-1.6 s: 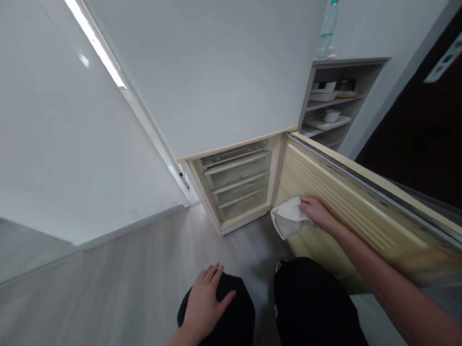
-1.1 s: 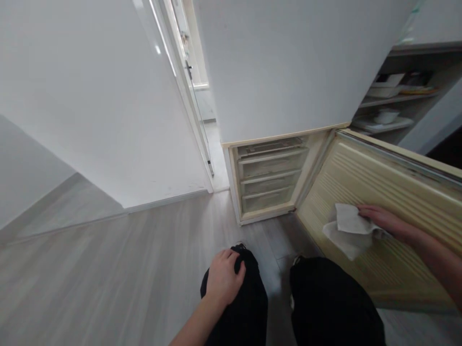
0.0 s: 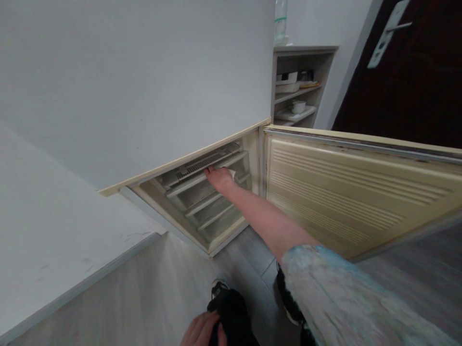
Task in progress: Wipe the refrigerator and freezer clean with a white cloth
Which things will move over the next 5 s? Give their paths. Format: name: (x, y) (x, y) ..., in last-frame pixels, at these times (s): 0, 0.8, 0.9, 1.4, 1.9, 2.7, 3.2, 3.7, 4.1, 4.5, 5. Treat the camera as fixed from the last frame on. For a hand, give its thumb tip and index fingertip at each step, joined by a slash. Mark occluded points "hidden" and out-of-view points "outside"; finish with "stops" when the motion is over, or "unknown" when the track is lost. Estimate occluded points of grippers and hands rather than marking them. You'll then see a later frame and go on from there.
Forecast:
white cloth: (232, 175) (255, 207) (256, 207) (281, 246) (316, 277) (347, 247) (320, 219) (289, 186) (225, 177) (193, 190) (215, 229)
translucent freezer drawer: (208, 183) (219, 193) (220, 192) (222, 193) (222, 193) (219, 197) (222, 198) (221, 201) (222, 205) (228, 208) (225, 200)
right hand: (212, 175)/(208, 172) (237, 202)/(234, 198) (239, 203)/(234, 198) (291, 221)/(287, 215) (309, 278)/(306, 280) (360, 235)/(374, 230) unknown

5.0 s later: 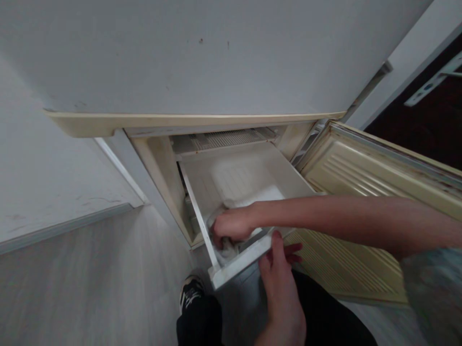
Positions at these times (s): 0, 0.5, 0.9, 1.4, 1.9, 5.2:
white cloth: (225, 231) (226, 196) (226, 174) (252, 217) (237, 159) (260, 160)
translucent freezer drawer: (245, 197) (244, 204) (242, 202) (239, 201) stops
left hand: (276, 230)/(277, 232) (275, 230)/(285, 238) (275, 231)/(284, 237) (276, 230)/(281, 235) (275, 229)/(283, 238) (274, 234)/(279, 235)

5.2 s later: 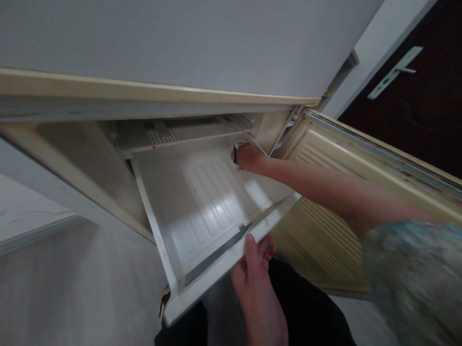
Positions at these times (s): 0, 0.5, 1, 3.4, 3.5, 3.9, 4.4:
white cloth: (237, 154) hidden hidden (302, 210) (302, 209) (310, 211) (312, 211)
translucent freezer drawer: (209, 204) (208, 201) (207, 203) (214, 183) (209, 178) (197, 165) (197, 165)
translucent freezer drawer: hidden hidden hidden (340, 189) (340, 189) (340, 189) (297, 197)
left hand: (249, 235)/(256, 233) (249, 234)/(258, 232) (249, 235)/(255, 229) (218, 169)/(222, 168) unknown

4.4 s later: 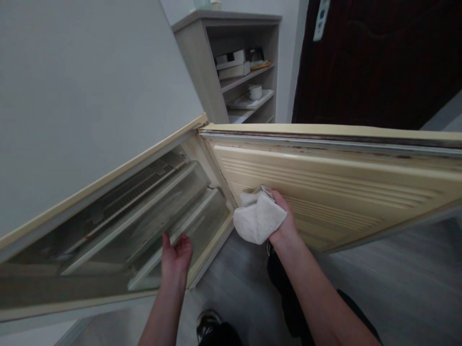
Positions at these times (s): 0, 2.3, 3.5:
white cloth: (258, 216) (154, 262) (230, 220)
translucent freezer drawer: (180, 242) (198, 254) (193, 262)
left hand: (166, 238)/(175, 237) (212, 277)/(227, 281) (216, 276)/(224, 280)
right hand: (266, 189)/(266, 195) (145, 262)/(149, 262) (211, 227)/(213, 223)

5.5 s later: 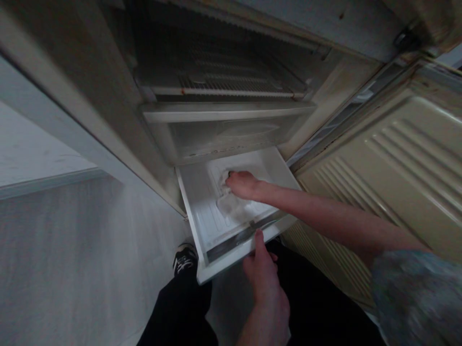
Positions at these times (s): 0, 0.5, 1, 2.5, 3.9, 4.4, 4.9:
white cloth: hidden (240, 199) (239, 164) (260, 213) (285, 230) (335, 235) (383, 215)
translucent freezer drawer: (238, 204) (235, 202) (234, 202) (233, 203) (258, 201) (258, 181) (267, 171)
left hand: (255, 230)/(265, 246) (256, 229)/(265, 244) (257, 229)/(264, 242) (257, 230)/(266, 241) (252, 216)/(260, 213) (229, 169)/(230, 166) unknown

